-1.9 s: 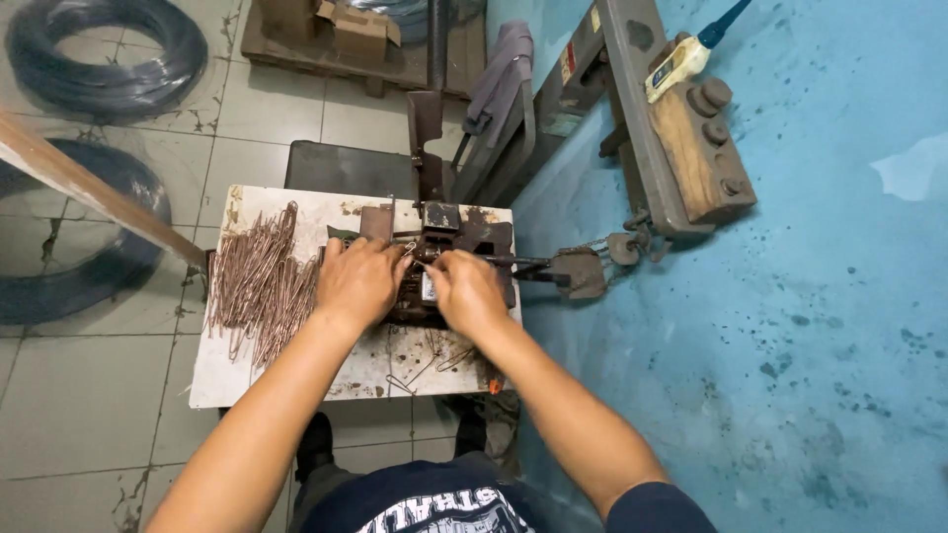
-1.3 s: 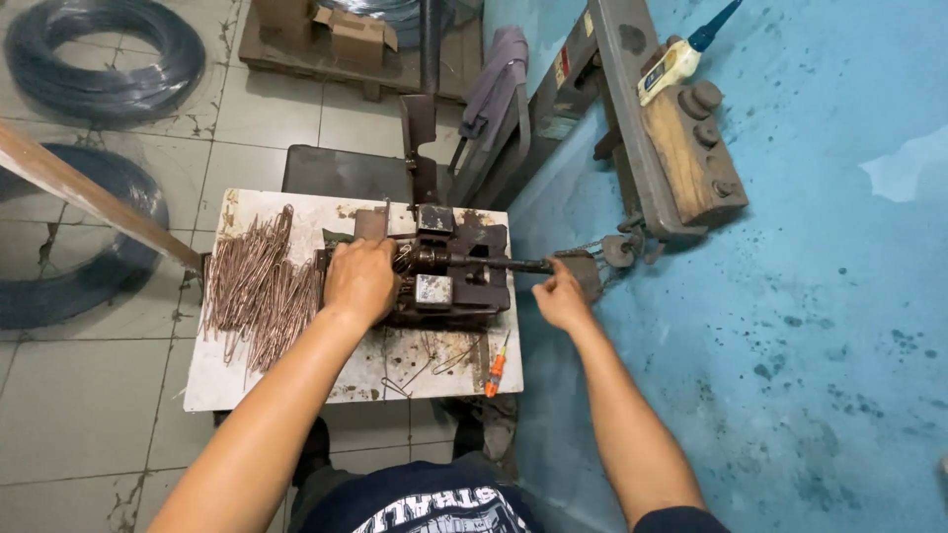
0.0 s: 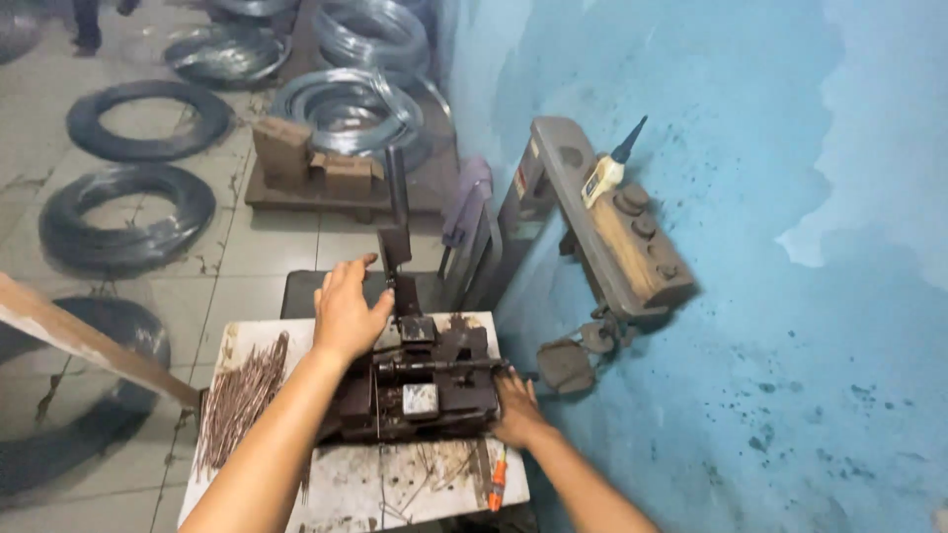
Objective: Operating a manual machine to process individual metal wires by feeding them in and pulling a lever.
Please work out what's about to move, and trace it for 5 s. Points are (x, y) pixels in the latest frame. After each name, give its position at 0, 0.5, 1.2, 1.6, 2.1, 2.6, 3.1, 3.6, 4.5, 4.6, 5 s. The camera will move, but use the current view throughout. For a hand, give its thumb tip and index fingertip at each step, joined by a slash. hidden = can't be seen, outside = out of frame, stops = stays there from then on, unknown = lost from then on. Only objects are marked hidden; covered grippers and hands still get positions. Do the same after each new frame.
black clamp lever with hinged metal plate: (400, 225) (399, 217) (426, 393) (428, 393) (428, 394) (428, 392) stops
black metal crank handle: (507, 373) (508, 376) (508, 356) (493, 334) (498, 394) (496, 344) (504, 335) (504, 384) (501, 393) (504, 390) (499, 325)
left hand: (387, 294)/(373, 258) (419, 167)/(411, 170) (461, 450)/(445, 459) (463, 451)/(449, 461) (463, 456)/(446, 466) (463, 461)/(448, 464) (461, 459)/(445, 462) (466, 460)/(451, 462) (466, 453)/(444, 452) stops
right hand: (484, 423)/(492, 373) (487, 428)/(494, 377) (560, 383)/(549, 358) (497, 329)/(493, 302) (545, 454)/(533, 439) (492, 340)/(492, 336) (557, 349)/(546, 325) (506, 451)/(520, 439) (515, 465)/(527, 454) (547, 459)/(554, 447) (498, 301)/(493, 289)

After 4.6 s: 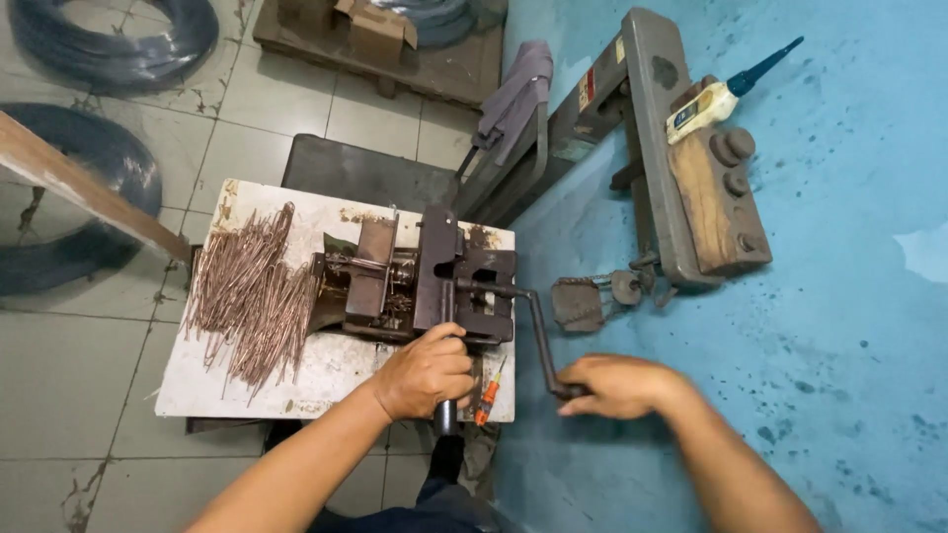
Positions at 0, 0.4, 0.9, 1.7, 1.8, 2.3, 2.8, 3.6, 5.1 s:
black clamp lever with hinged metal plate: (446, 308) (448, 308) (450, 311) (471, 271) (474, 242) (455, 114) stops
black metal crank handle: (541, 339) (529, 255) (530, 338) (531, 331) (549, 332) (539, 319) (534, 317) (534, 306) (534, 306)
left hand: (484, 396)/(459, 388) (481, 394)/(463, 388) (489, 395)/(465, 390) (528, 272)/(489, 290) (531, 222)/(485, 241) (476, 93)/(461, 70) (434, 113)/(441, 76) (277, 323)/(276, 308) (285, 322)/(264, 308)
right hand: (564, 415)/(570, 402) (533, 229)/(530, 213) (515, 404)/(534, 396) (515, 361)/(517, 365) (531, 357)/(525, 370) (512, 334)/(516, 333) (510, 332)/(515, 331) (409, 371)/(412, 379) (271, 298)/(285, 303)

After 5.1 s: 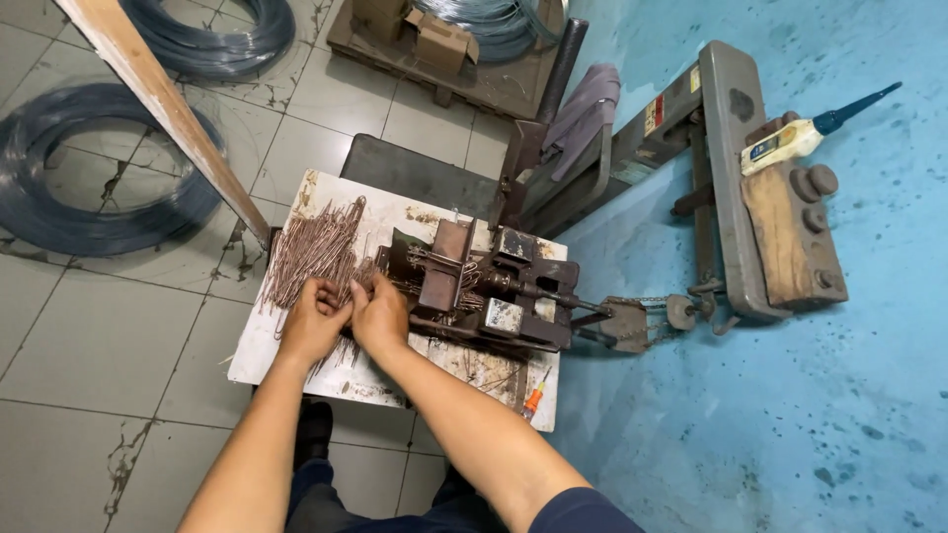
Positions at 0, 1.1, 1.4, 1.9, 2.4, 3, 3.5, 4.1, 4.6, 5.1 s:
black metal crank handle: (590, 318) (590, 318) (590, 318) (590, 318) (590, 318) (590, 318) (590, 316) (588, 287) (569, 321) (576, 327)
thin copper-coloured wire piece: (342, 301) (406, 293) (460, 300) (493, 278) (492, 272) (483, 272) (477, 270) (485, 270) hidden hidden
left hand: (356, 309)/(337, 293) (346, 316)/(350, 304) (425, 306)/(432, 282) (450, 269)/(450, 264) (460, 289)/(467, 272) (466, 294)/(464, 284) (458, 290)/(463, 269) (456, 297)/(476, 263) (476, 298)/(480, 251) (605, 85)/(559, 30)
right hand: (351, 284)/(361, 291) (426, 330)/(415, 335) (501, 314)/(492, 320) (545, 300)/(542, 295) (520, 291)/(520, 288) (461, 342)/(468, 329) (602, 334)/(608, 314) (581, 319)/(593, 270) (546, 365)/(562, 335) (549, 386)/(564, 341)

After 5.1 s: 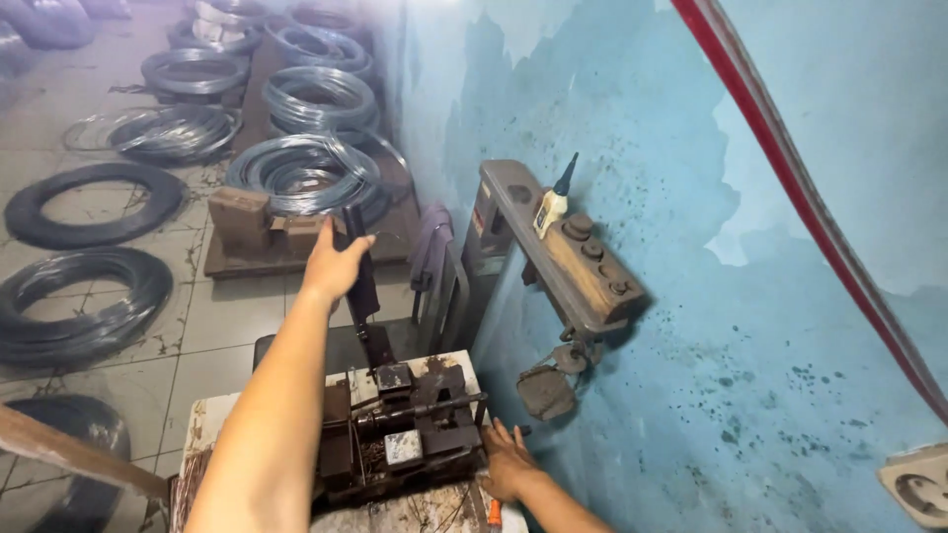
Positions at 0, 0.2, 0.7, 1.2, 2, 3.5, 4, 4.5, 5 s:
black clamp lever with hinged metal plate: (360, 271) (361, 277) (402, 408) (403, 432) stops
black metal crank handle: (483, 413) (482, 414) (496, 401) (486, 392) (472, 374) (468, 351) (485, 418) (472, 349) (484, 403)
left hand: (368, 237)/(329, 215) (375, 227)/(365, 227) (442, 410)/(424, 420) (443, 492)/(430, 500) (444, 498)/(434, 498) stops
right hand: (481, 481)/(479, 431) (482, 485)/(483, 436) (535, 437)/(527, 409) (476, 376)/(476, 386) (468, 361)/(469, 355) (468, 324)/(472, 318) (532, 478)/(538, 468) (472, 317)/(472, 307) (487, 434)/(490, 430)

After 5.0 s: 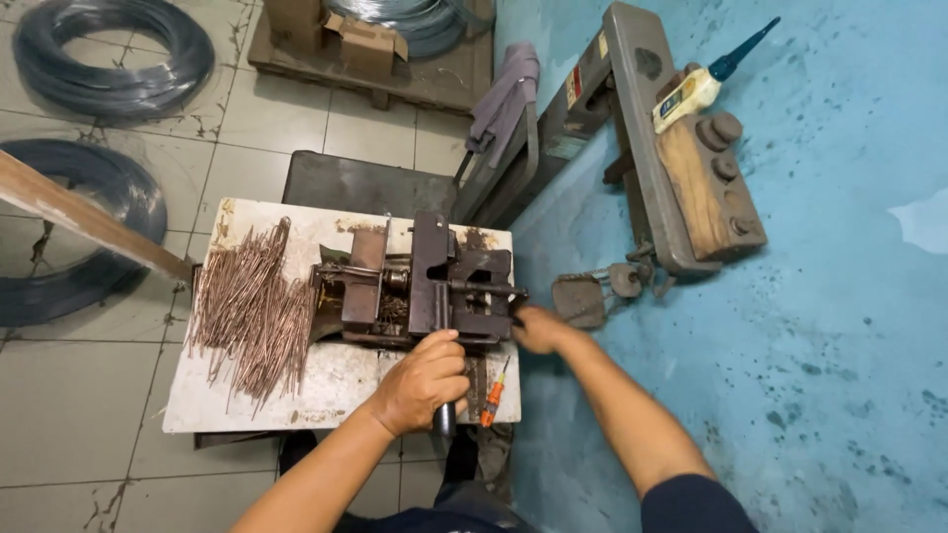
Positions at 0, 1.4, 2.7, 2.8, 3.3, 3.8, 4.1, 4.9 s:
black clamp lever with hinged metal plate: (440, 312) (432, 133) (429, 114) stops
black metal crank handle: (520, 302) (532, 317) (530, 299) stops
thin copper-coloured wire piece: hidden hidden hidden hidden hidden (280, 285) (257, 278) (401, 272)
left hand: (473, 397)/(460, 389) (437, 158)/(418, 73) (257, 285)/(259, 275) (261, 274)/(260, 267) (270, 274)/(262, 268) (285, 262)/(280, 257) (226, 245)/(225, 229) (355, 279)/(357, 277)
right hand: (512, 330)/(515, 327) (512, 340)/(518, 335) (409, 396)/(415, 390) (403, 394)/(408, 388) (302, 372)/(300, 349) (263, 326)/(285, 288) (271, 320)/(266, 317) (457, 285)/(454, 282)

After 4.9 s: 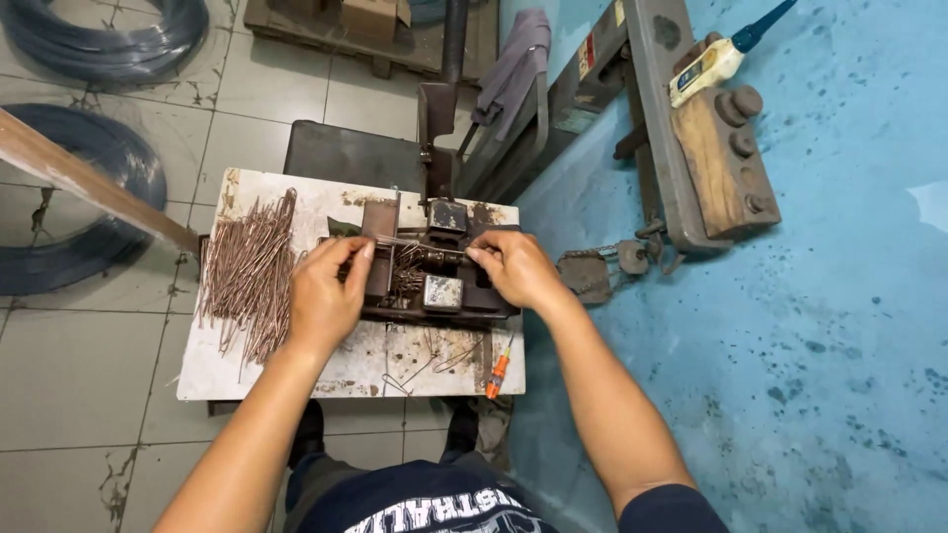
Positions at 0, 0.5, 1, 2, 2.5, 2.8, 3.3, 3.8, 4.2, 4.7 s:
black clamp lever with hinged metal plate: (447, 86) (447, 86) (447, 86) (447, 86) (447, 86) (447, 86) (452, 87) (458, 277) stops
black metal crank handle: (551, 271) (551, 271) (551, 271) (529, 254) (523, 280) (518, 284) (524, 290) (571, 283) (529, 243) (562, 289)
left hand: (373, 252)/(375, 250) (399, 277)/(401, 251) (405, 268)/(403, 257) (386, 273)/(407, 234) (398, 285)/(403, 220) (425, 155)/(413, 120) (499, 16)/(484, 24) (500, 344)/(480, 347) (491, 356)/(470, 358) (489, 359)/(469, 359)
right hand: (475, 259)/(471, 256) (459, 250)/(455, 249) (415, 300)/(415, 293) (526, 280)/(527, 240) (516, 318)/(521, 302) (505, 327)/(514, 292) (505, 348)/(518, 315) (613, 325)/(607, 291) (526, 234)/(523, 221) (605, 339)/(590, 301)

